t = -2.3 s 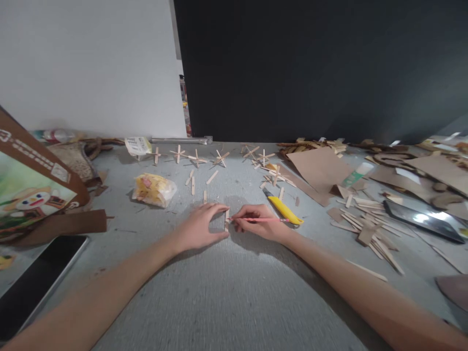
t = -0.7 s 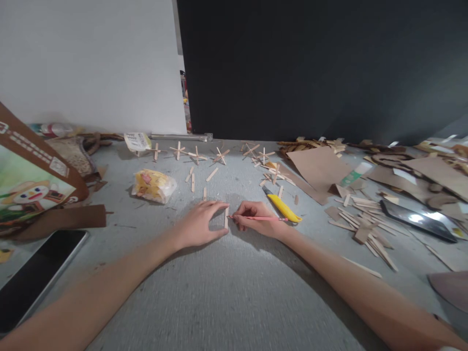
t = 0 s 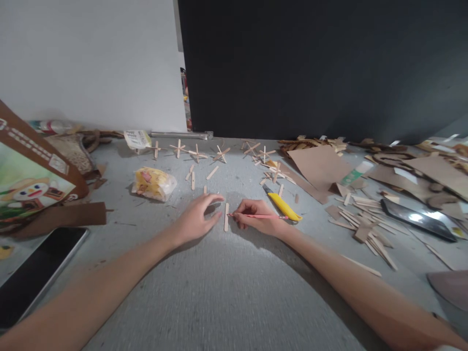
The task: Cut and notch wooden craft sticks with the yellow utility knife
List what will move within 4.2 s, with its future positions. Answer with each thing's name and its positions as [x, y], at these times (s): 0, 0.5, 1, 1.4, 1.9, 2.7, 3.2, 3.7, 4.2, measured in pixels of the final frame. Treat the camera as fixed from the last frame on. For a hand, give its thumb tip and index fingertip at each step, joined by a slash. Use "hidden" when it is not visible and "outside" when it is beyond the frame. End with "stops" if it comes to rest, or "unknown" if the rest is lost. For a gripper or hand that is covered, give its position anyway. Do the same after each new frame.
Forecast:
left hand: [224, 213]/[227, 201] [228, 229]/[230, 206] stops

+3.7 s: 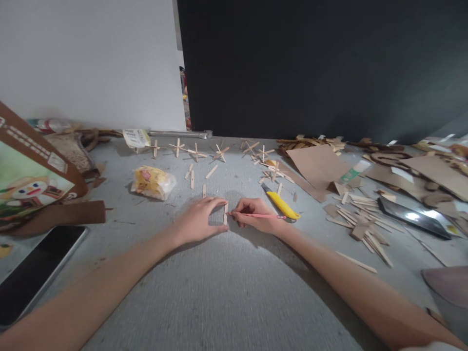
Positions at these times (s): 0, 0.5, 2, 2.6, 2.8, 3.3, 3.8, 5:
pink pencil: [257, 215] [257, 215] [257, 216] [257, 215] [257, 215] [257, 216] [266, 209] [266, 210]
left hand: [228, 227]/[229, 204] [228, 227]/[229, 204] [227, 227]/[228, 204] [227, 227]/[228, 204] [227, 227]/[229, 205] [227, 227]/[228, 204] [207, 215]/[226, 199] [217, 213]/[220, 218]
right hand: [231, 218]/[238, 219] [231, 217]/[238, 219] [232, 218]/[238, 220] [232, 218]/[238, 219] [231, 218]/[238, 219] [231, 219]/[239, 220] [238, 204]/[244, 208] [237, 205]/[238, 208]

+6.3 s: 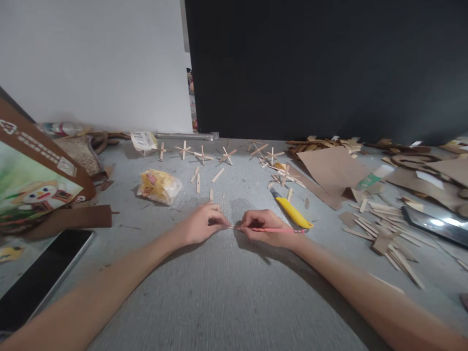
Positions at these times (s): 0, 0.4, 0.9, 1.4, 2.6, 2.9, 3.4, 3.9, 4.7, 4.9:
pink pencil: [270, 230] [270, 229] [270, 230] [269, 231] [268, 232] [269, 233] [269, 235] [274, 221] stops
wooden craft stick: [230, 226] [230, 225] [230, 226] [229, 226] [229, 227] [229, 227] [229, 227] [226, 215] stops
left hand: [227, 225]/[230, 230] [228, 224]/[230, 230] [227, 224]/[231, 229] [228, 224]/[231, 229] [228, 225]/[231, 229] [228, 224]/[230, 230] [227, 225]/[230, 230] [216, 207]/[220, 211] [213, 213]/[215, 218] [218, 214]/[217, 218]
right hand: [241, 232]/[246, 234] [242, 232]/[247, 233] [241, 232]/[247, 234] [242, 233]/[247, 235] [241, 233]/[248, 235] [241, 233]/[248, 235] [240, 234]/[247, 235] [249, 205]/[250, 208] stops

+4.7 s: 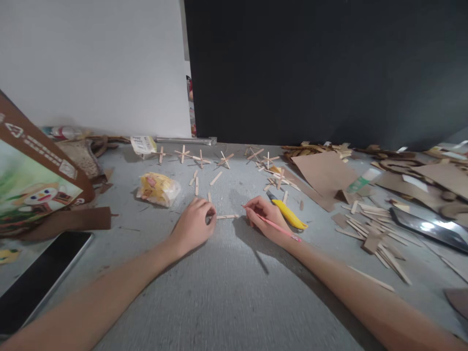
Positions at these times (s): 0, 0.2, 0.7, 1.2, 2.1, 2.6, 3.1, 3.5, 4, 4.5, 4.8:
left hand: [212, 215]/[213, 219] [216, 216]/[215, 220] [211, 215]/[219, 220] [225, 236]/[229, 222] [229, 233]/[232, 231] [230, 236]/[230, 214] stops
right hand: [245, 210]/[246, 210] [244, 210]/[245, 210] [243, 210]/[244, 211] [244, 210]/[245, 211] [241, 221]/[241, 223] [238, 225]/[240, 229] [237, 224]/[239, 230] stops

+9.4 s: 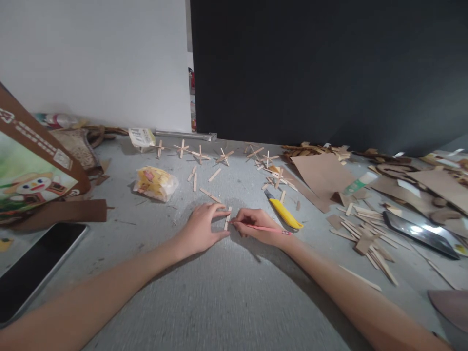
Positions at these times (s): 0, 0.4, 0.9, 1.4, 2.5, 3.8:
pink pencil: [260, 228] [260, 228] [263, 227] [264, 248] [269, 246] hidden
yellow utility knife: [283, 213] [283, 213] [283, 213] [283, 213] [316, 220] [271, 234]
wooden craft stick: [227, 219] [227, 220] [230, 221] [225, 218] [242, 248] [237, 252]
left hand: [227, 232]/[228, 211] [227, 232]/[228, 210] [228, 236]/[236, 201] [231, 236]/[231, 205] [232, 242]/[232, 241] [235, 252]/[236, 252]
right hand: [232, 225]/[236, 231] [232, 226]/[236, 230] [235, 214]/[238, 218] [266, 223]/[252, 217] [341, 202]/[327, 211] [261, 210]/[276, 227]

